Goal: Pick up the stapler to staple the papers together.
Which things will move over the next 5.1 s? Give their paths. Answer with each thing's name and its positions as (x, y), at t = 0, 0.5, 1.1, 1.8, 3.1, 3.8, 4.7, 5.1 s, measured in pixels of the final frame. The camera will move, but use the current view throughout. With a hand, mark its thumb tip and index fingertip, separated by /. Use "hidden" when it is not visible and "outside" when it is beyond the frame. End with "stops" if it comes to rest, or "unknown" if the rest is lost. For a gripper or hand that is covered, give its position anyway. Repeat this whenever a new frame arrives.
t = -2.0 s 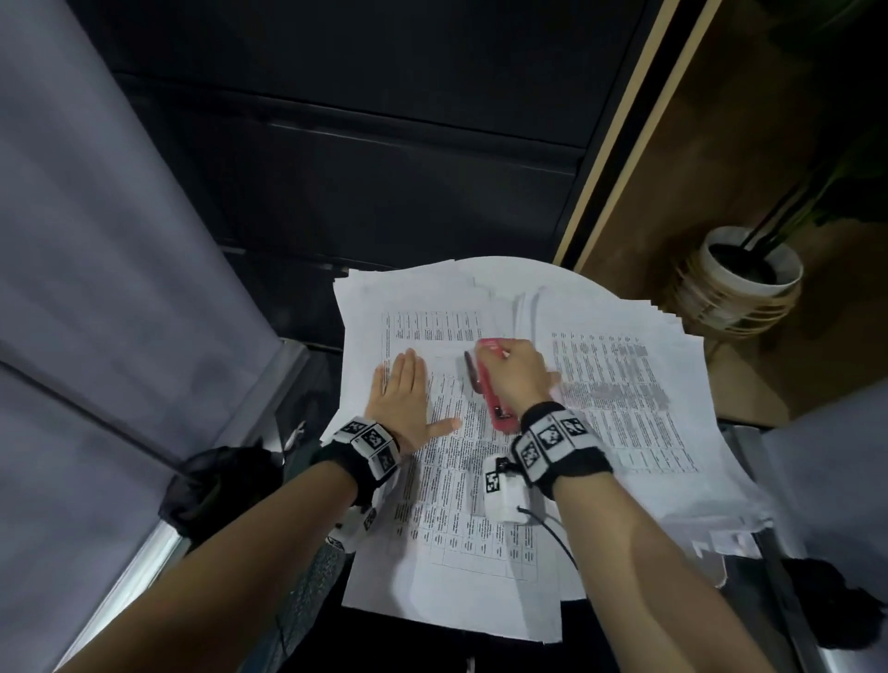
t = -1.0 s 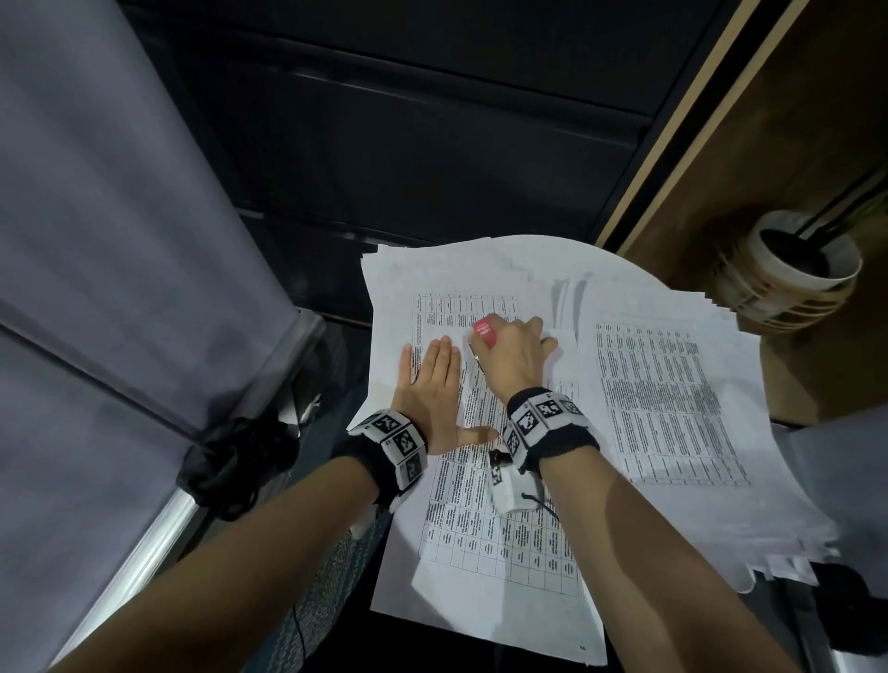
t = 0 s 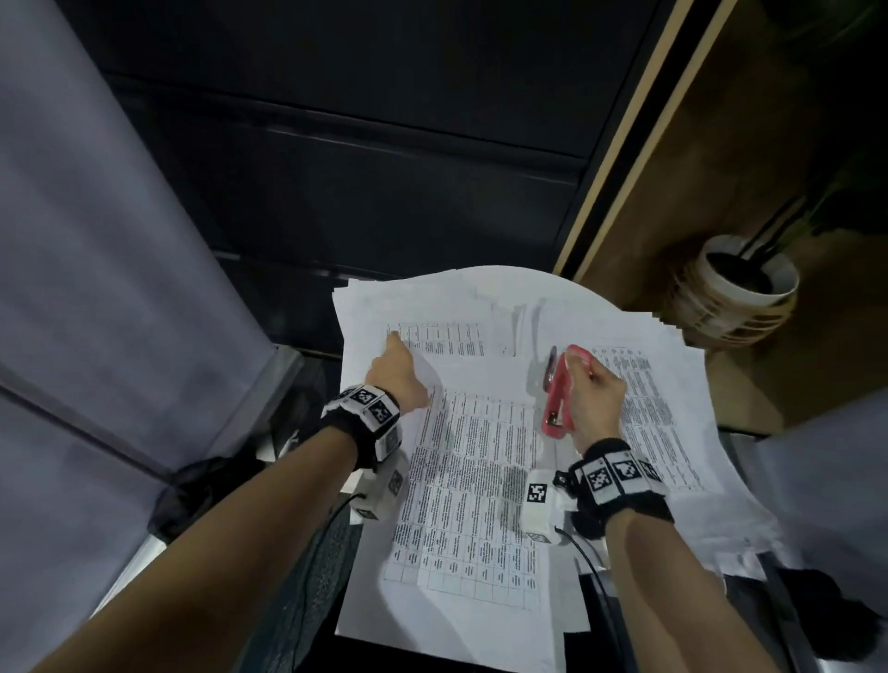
red stapler: (559, 391) (635, 413) (787, 418) (595, 411) (593, 412) (590, 412) (610, 385) (491, 403)
set of printed papers: (461, 500) (463, 417) (614, 448) (604, 429) stops
set of printed papers: (430, 330) (430, 330) (430, 330) (430, 330) (450, 414) (427, 395) (465, 466) (455, 497)
left hand: (427, 403)/(393, 336) (389, 322)/(398, 323) (551, 353)/(520, 320) (462, 411)/(423, 340) (417, 304)/(408, 277) (374, 310)/(381, 323) (441, 386)/(417, 325) (466, 432)/(432, 365)
right hand: (564, 353)/(559, 358) (658, 375)/(641, 380) (833, 370)/(819, 367) (583, 366)/(581, 371) (585, 369)/(587, 377) (583, 370)/(586, 375) (615, 335)/(601, 351) (483, 360)/(482, 385)

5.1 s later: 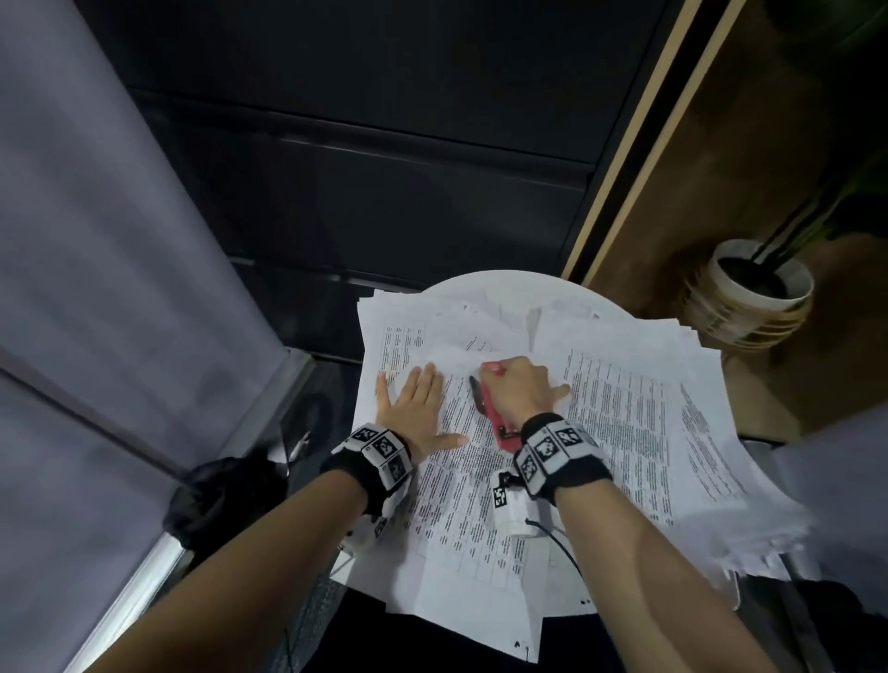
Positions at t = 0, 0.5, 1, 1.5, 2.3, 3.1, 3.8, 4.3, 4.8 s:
red stapler: (494, 407) (471, 379) (469, 363) (535, 366) (663, 395) (619, 412) (608, 422) stops
set of printed papers: (465, 500) (465, 500) (465, 500) (457, 471) (504, 422) (655, 430) stops
set of printed papers: (402, 340) (402, 340) (402, 340) (402, 340) (402, 340) (402, 340) (470, 423) (465, 405) (461, 323)
left hand: (469, 435)/(436, 369) (469, 436)/(439, 361) (466, 436)/(438, 361) (466, 397)/(441, 319) (455, 361)/(458, 352) (466, 381)/(417, 335) (451, 365)/(435, 347) (438, 327)/(434, 304) (389, 280)/(391, 264)
right hand: (486, 365)/(485, 389) (471, 350)/(473, 367) (462, 337)/(464, 343) (545, 328)/(538, 334) (694, 351)/(673, 363) (630, 368)/(617, 383) (624, 377)/(610, 395) (624, 378)/(615, 390) (617, 381)/(605, 397)

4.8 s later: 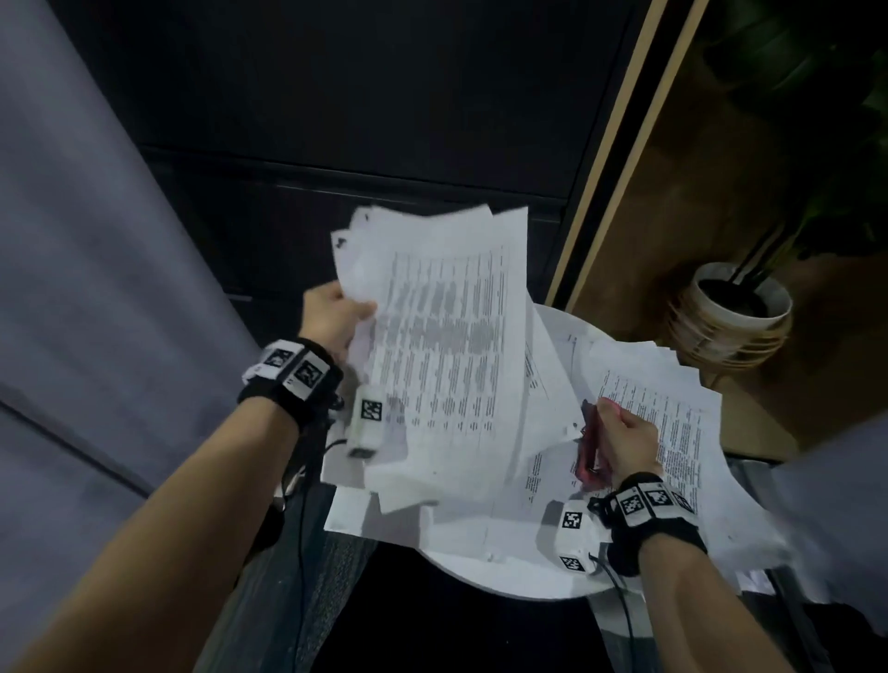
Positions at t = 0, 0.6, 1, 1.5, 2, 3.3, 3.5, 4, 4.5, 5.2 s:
red stapler: (590, 444) (554, 412) (480, 411) (470, 376) (472, 388) (579, 436) (650, 402) (661, 401) (581, 436) (576, 438)
set of printed papers: (441, 347) (474, 488) (465, 506) (465, 506) (465, 506) (458, 441) (506, 386) (587, 450) (633, 450) (633, 450)
set of printed papers: hidden (393, 348) (393, 348) (393, 348) (393, 348) (393, 348) (393, 348) (393, 348) (393, 348) (427, 419)
left hand: (374, 310)/(377, 294) (457, 431)/(437, 368) (461, 460)/(441, 379) (460, 464)/(439, 378) (449, 464)/(439, 381) (413, 401)/(412, 391) (455, 354)/(462, 339) (532, 388)/(493, 341) (421, 395)/(372, 365) (397, 393)/(356, 359)
right hand: (598, 399)/(588, 415) (545, 360)/(544, 378) (477, 376)/(481, 393) (464, 365)/(469, 378) (467, 351)/(466, 361) (592, 397)/(582, 399) (667, 355)/(657, 358) (674, 358)/(662, 362) (586, 396)/(580, 403) (578, 396)/(571, 409)

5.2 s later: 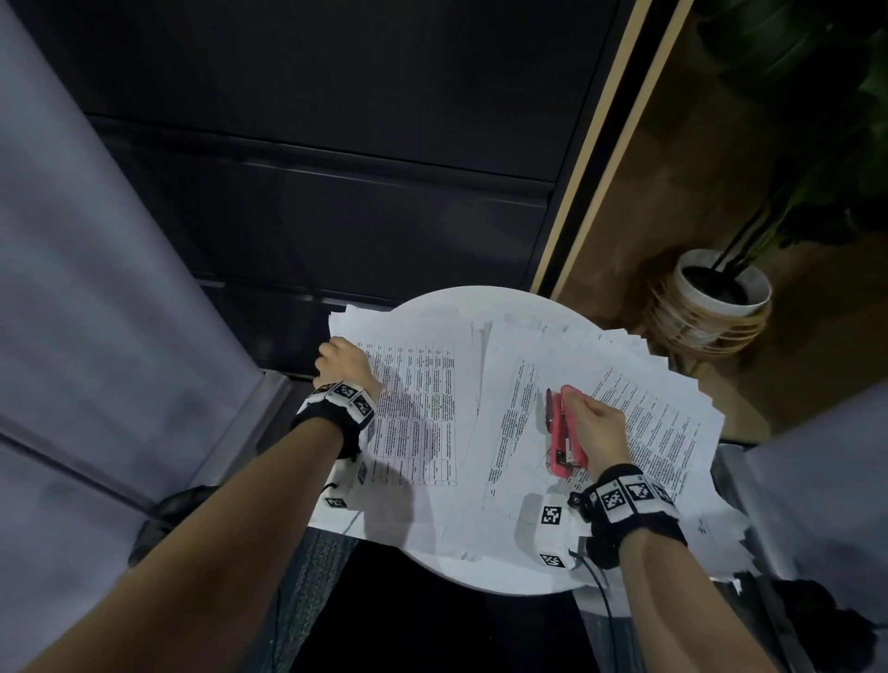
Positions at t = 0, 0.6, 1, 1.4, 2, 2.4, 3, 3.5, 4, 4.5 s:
red stapler: (562, 432) (560, 433) (562, 433) (562, 433) (561, 433) (495, 392) (415, 386) (410, 364) (409, 364) (467, 362)
set of printed papers: (409, 416) (382, 350) (366, 318) (416, 443) (442, 465) (413, 483) (413, 483) (413, 483) (413, 483) (415, 476)
left hand: (378, 386)/(334, 350) (312, 313)/(320, 310) (285, 312)/(293, 312) (366, 411)/(346, 380) (391, 432)/(359, 417) (406, 432)/(383, 372) (408, 447)/(383, 366) (408, 446)/(383, 367) (400, 442)/(384, 365) (403, 416)/(363, 347)
right hand: (564, 389)/(557, 401) (561, 388)/(556, 400) (562, 391)/(554, 403) (563, 389)/(555, 407) (561, 386)/(552, 406) (485, 342)/(486, 353) (412, 356)/(419, 369) (402, 350)/(410, 356) (402, 340)/(408, 345) (474, 320)/(468, 326)

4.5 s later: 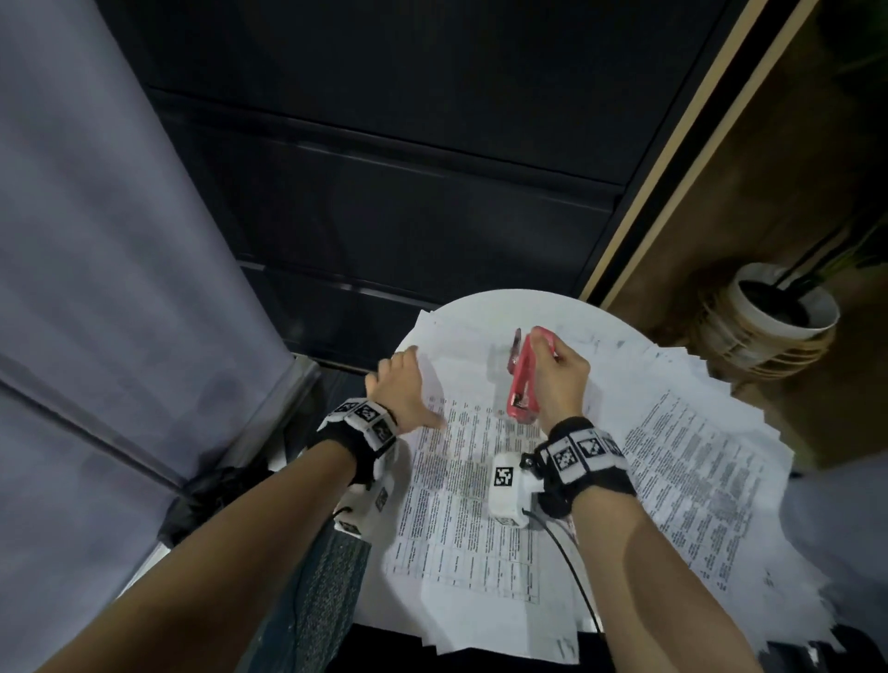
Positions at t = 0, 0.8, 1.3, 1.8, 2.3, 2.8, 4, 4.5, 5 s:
red stapler: (524, 375) (628, 459) (637, 463) (659, 461) (681, 457) (735, 442) (629, 461) (562, 421) (463, 399)
set of printed papers: (469, 497) (493, 501) (535, 518) (539, 505) (590, 490) (666, 479) (607, 464) stops
set of printed papers: (437, 363) (437, 363) (437, 363) (437, 363) (437, 363) (437, 363) (458, 510) (460, 518) (460, 518)
left hand: (451, 424)/(412, 347) (435, 423)/(439, 400) (474, 436)/(469, 424) (481, 418)/(458, 412) (505, 387)/(510, 389) (583, 389)/(557, 332) (438, 430)/(406, 403) (463, 448)/(432, 368) (461, 451)/(421, 368)
right hand: (536, 331)/(528, 336) (636, 412)/(623, 425) (649, 419)/(633, 439) (674, 418)/(661, 426) (709, 417)/(684, 421) (765, 397)/(752, 399) (634, 412)/(626, 429) (555, 366)/(549, 381) (458, 370)/(463, 385)

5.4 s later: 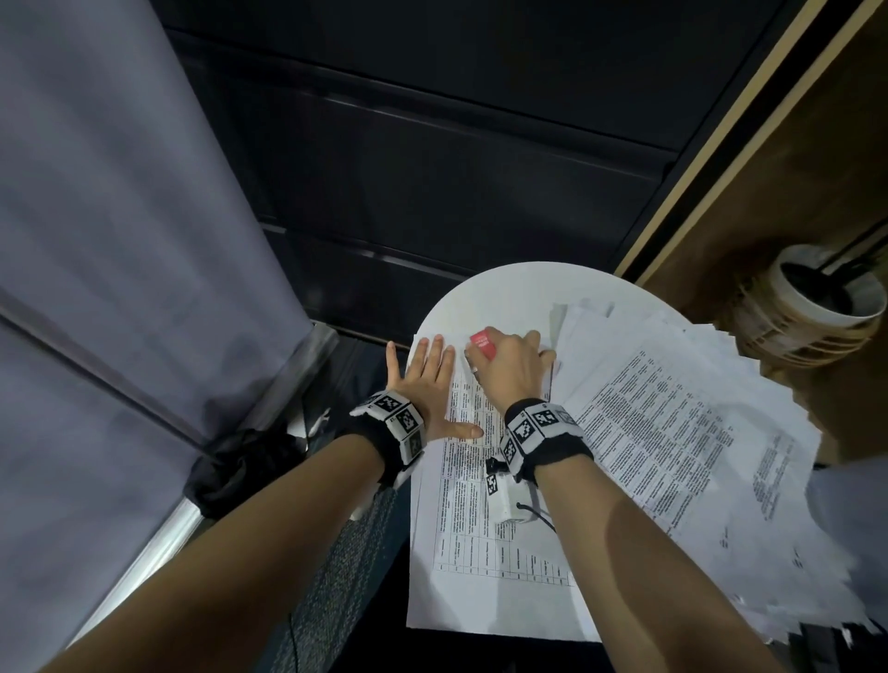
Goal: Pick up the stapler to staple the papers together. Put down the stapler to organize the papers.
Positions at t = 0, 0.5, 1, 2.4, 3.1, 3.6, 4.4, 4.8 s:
red stapler: (483, 352) (492, 352) (669, 420) (629, 445) (768, 453) (804, 486) outside outside
set of printed papers: (486, 497) (486, 497) (481, 489) (446, 328) (555, 421) (526, 377) (510, 378) (510, 378)
left hand: (486, 428)/(445, 342) (469, 421)/(445, 341) (483, 401)/(463, 334) (369, 266)/(390, 239) (540, 348)/(515, 281) (591, 495)/(607, 415) (872, 546)/(867, 522) (879, 552)/(873, 526)
right hand: (473, 340)/(479, 340) (487, 307)/(480, 318) (680, 378)/(668, 385) (632, 393)/(613, 415) (799, 404)/(773, 416) (821, 433)/(818, 441) outside outside

